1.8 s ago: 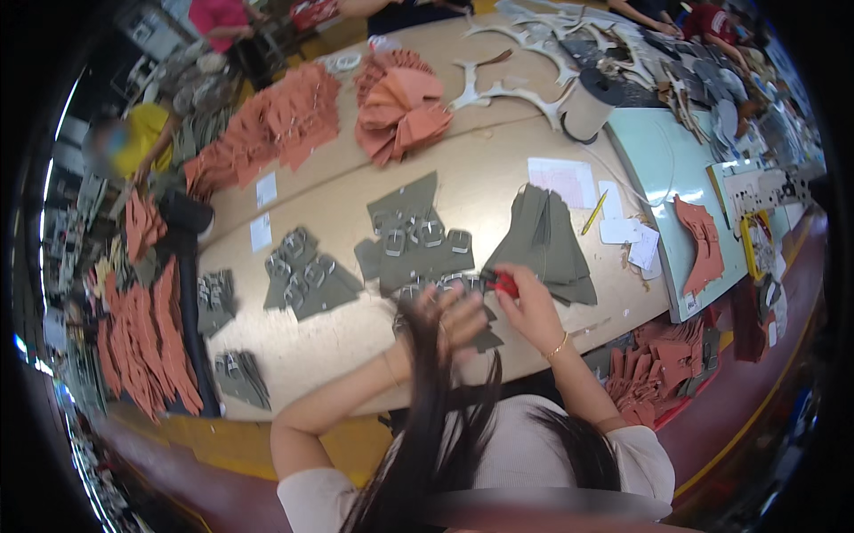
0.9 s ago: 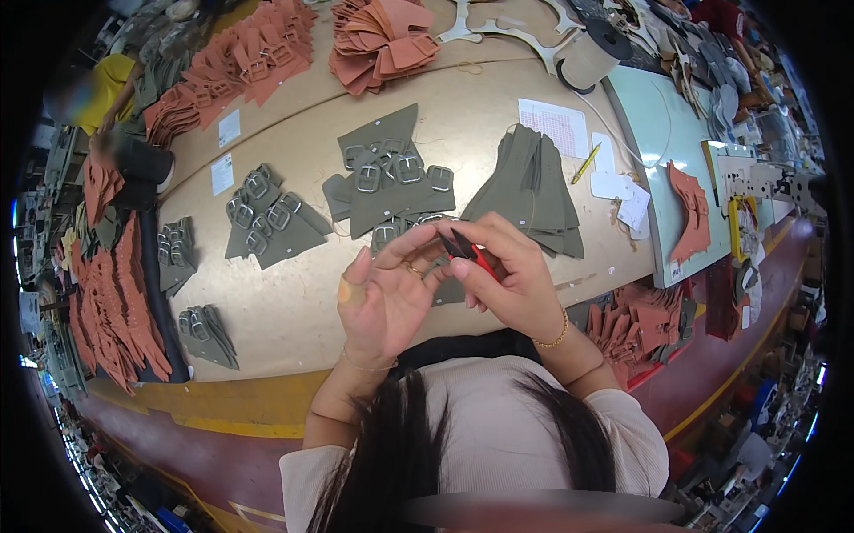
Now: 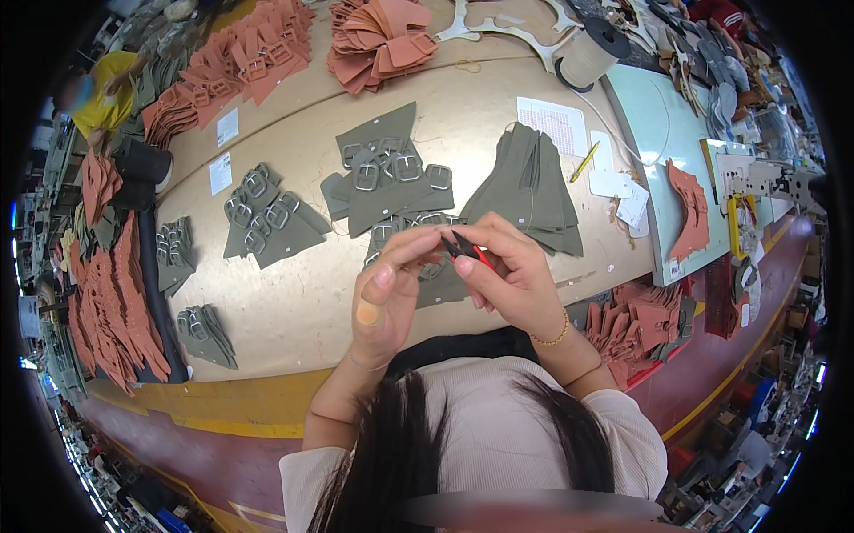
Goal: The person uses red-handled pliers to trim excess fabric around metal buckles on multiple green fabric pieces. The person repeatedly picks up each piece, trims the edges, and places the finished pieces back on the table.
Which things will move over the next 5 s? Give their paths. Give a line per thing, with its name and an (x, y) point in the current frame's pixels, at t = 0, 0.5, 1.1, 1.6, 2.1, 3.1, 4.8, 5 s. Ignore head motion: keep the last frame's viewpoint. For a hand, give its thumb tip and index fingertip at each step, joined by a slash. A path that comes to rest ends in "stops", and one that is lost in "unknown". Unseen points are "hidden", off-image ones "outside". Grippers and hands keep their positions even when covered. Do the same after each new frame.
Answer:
red-handled thread snips: (474, 253) (479, 253) (486, 255) (481, 263) (524, 246) (471, 264) (445, 277) (445, 275)
left hand: (379, 272)/(435, 237) (387, 255)/(438, 236) (405, 239)/(443, 247) (443, 250)/(439, 221) (360, 209)/(390, 188) (410, 303)/(380, 287) (422, 287)/(405, 237) (421, 288)/(402, 238)
right hand: (459, 265)/(443, 232) (467, 263)/(450, 234) (474, 261)/(456, 235) (466, 279)/(451, 212) (480, 260)/(476, 255) (447, 273)/(441, 276) (440, 282)/(438, 260) (438, 282)/(438, 259)

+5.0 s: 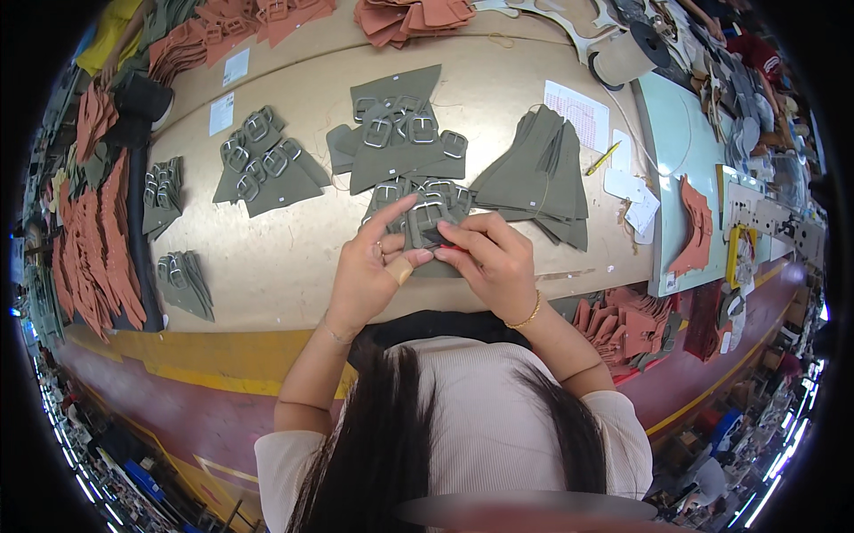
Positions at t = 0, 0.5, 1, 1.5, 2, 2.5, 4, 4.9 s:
red-handled thread snips: (451, 248) (464, 236) (476, 226) (506, 203) (511, 203) (483, 221) (438, 270) (463, 228)
green fabric piece with two buckles: (427, 243) (429, 241) (445, 253) (466, 222) (415, 222) (402, 218) (391, 209) (393, 214)
left hand: (422, 258)/(408, 201) (416, 257)/(410, 195) (413, 253)/(397, 194) (363, 238)/(352, 182) (408, 213)/(421, 184) (409, 218)/(414, 191) (427, 217)/(405, 186) (436, 231)/(417, 196)
right hand: (441, 253)/(446, 230) (443, 249)/(450, 226) (446, 254)/(455, 233) (468, 213)/(480, 205) (482, 211)/(497, 183) (464, 227)/(475, 202) (435, 260)/(437, 249) (457, 216)/(449, 205)

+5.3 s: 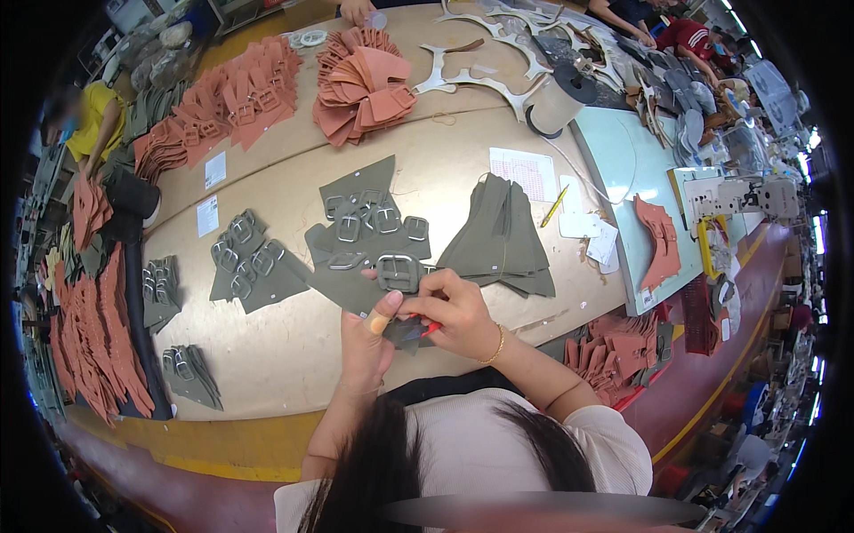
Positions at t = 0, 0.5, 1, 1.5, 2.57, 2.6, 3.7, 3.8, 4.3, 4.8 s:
red-handled thread snips: (423, 329) (463, 284) (430, 287) (439, 286) (469, 252) (464, 252) (429, 277) (429, 278) (433, 279) (441, 286)
green fabric piece with two buckles: (360, 290) (355, 296) (356, 300) (364, 299) (430, 283) (429, 282) (406, 296) (405, 306) (409, 299) (412, 315)
left hand: (399, 294)/(382, 269) (395, 294)/(369, 276) (401, 295)/(372, 278) (411, 294)/(383, 279) (391, 307)/(345, 264) (403, 315)/(353, 262) (394, 312)/(383, 264) (391, 304)/(388, 264) (388, 292)/(393, 281) (393, 299)/(397, 292)
right hand: (417, 315)/(407, 307) (435, 300)/(447, 271) (431, 298)/(435, 280) (432, 292)/(436, 273) (438, 256)/(450, 258) (433, 257)/(445, 258) (412, 290)/(419, 258) (412, 290)/(420, 261) (418, 292)/(424, 266) (426, 300)/(441, 277)

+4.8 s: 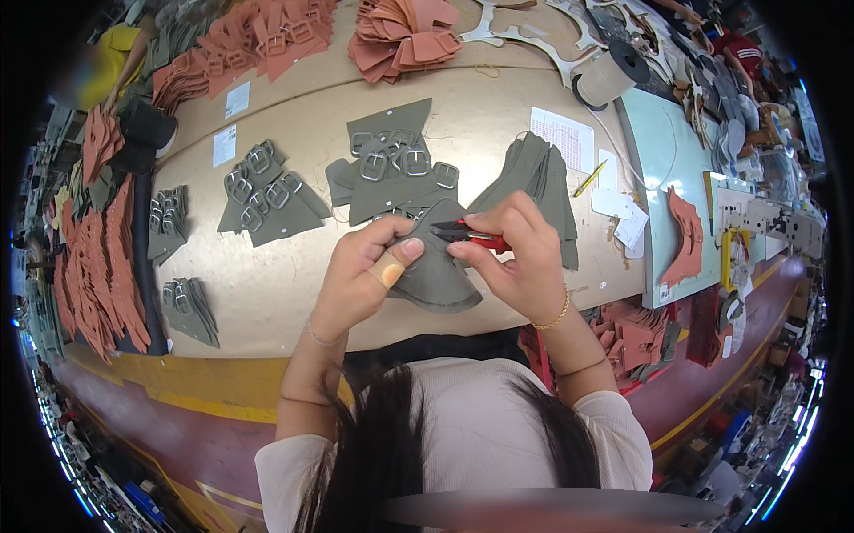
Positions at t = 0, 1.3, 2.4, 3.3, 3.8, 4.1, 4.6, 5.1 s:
red-handled thread snips: (471, 236) (477, 270) (470, 268) (498, 208) (494, 215) (474, 246) (463, 259) (506, 220)
green fabric piece with two buckles: (435, 264) (405, 331) (408, 322) (386, 210) (411, 237) (413, 243) (423, 250) (365, 244)
left hand: (417, 243)/(422, 237) (416, 286)/(429, 306) (413, 278)/(436, 300) (283, 207)/(381, 169) (403, 231)/(400, 197) (402, 244)/(410, 223) (411, 254)/(422, 234) (335, 250)/(346, 225)
right hand: (453, 250)/(473, 226) (485, 296)/(474, 258) (487, 279)/(491, 253) (461, 220)/(463, 222) (483, 241)/(482, 199) (469, 268)/(467, 233) (462, 280)/(460, 250) (484, 237)/(490, 209)

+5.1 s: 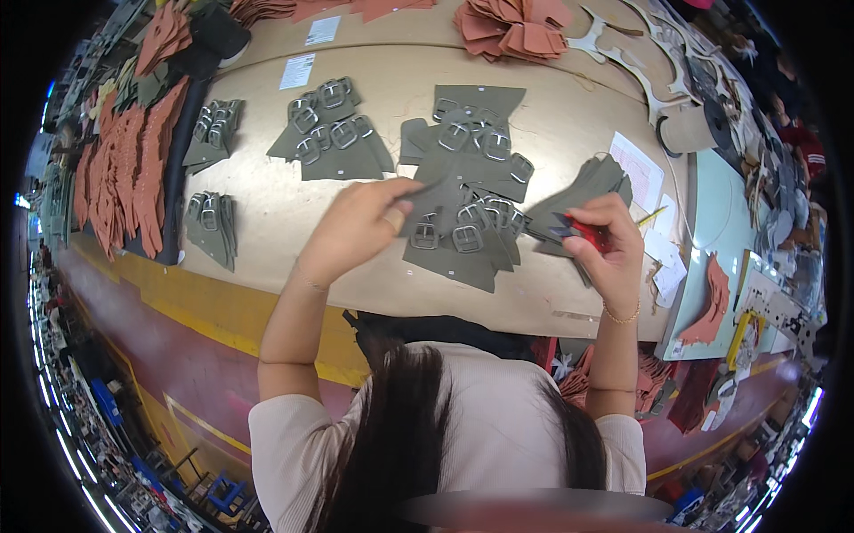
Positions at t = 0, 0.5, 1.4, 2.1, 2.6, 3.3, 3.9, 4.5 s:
red-handled thread snips: (582, 233) (571, 227) (481, 256) (487, 256) (493, 258) (505, 261) (541, 228) (595, 222)
green fabric piece with two buckles: (431, 211) (350, 179) stops
green fabric piece with two buckles: (456, 256) (456, 256) (458, 253) (465, 254) (467, 254) (474, 255) (493, 249) (529, 227)
left hand: (399, 207)/(417, 185) (349, 222)/(347, 202) (444, 263)/(435, 223) (452, 268)/(441, 225) (459, 266)/(447, 226) (461, 267)/(452, 226) (467, 257)/(459, 223) (446, 252)/(440, 229)
right hand: (556, 243)/(569, 217) (553, 229)/(561, 212) (471, 264)/(485, 251) (478, 266)/(493, 254) (478, 264)/(496, 252) (489, 263)/(504, 250) (502, 227)/(513, 236) (556, 203)/(561, 220)

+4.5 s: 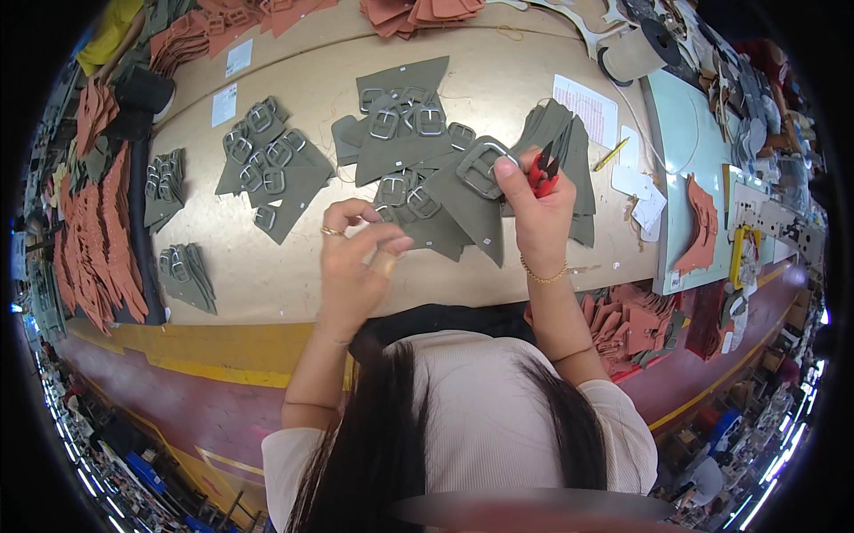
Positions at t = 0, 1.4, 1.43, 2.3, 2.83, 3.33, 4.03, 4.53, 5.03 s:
red-handled thread snips: (543, 173) (483, 223) (483, 223) (527, 213) (528, 212) (514, 183) (493, 216) (485, 219) (496, 221)
green fabric piece with two buckles: (470, 197) (395, 214) (396, 214) (413, 222) (454, 249) (469, 249) (446, 231) (451, 240) (455, 243)
left hand: (399, 244)/(387, 222) (436, 227)/(410, 178) (437, 228)/(414, 181) (438, 231)/(418, 176) (376, 191)/(420, 173) (433, 231)/(437, 195) (436, 227)/(444, 204) (441, 237)/(446, 219) (439, 232)/(448, 221)
right hand: (494, 164)/(507, 181) (473, 233)/(492, 219) (474, 233)/(493, 220) (490, 223)/(514, 184) (489, 239)/(492, 209) (483, 189)/(497, 175) (475, 226)/(499, 195) (467, 233)/(492, 207) (480, 227)/(503, 207)

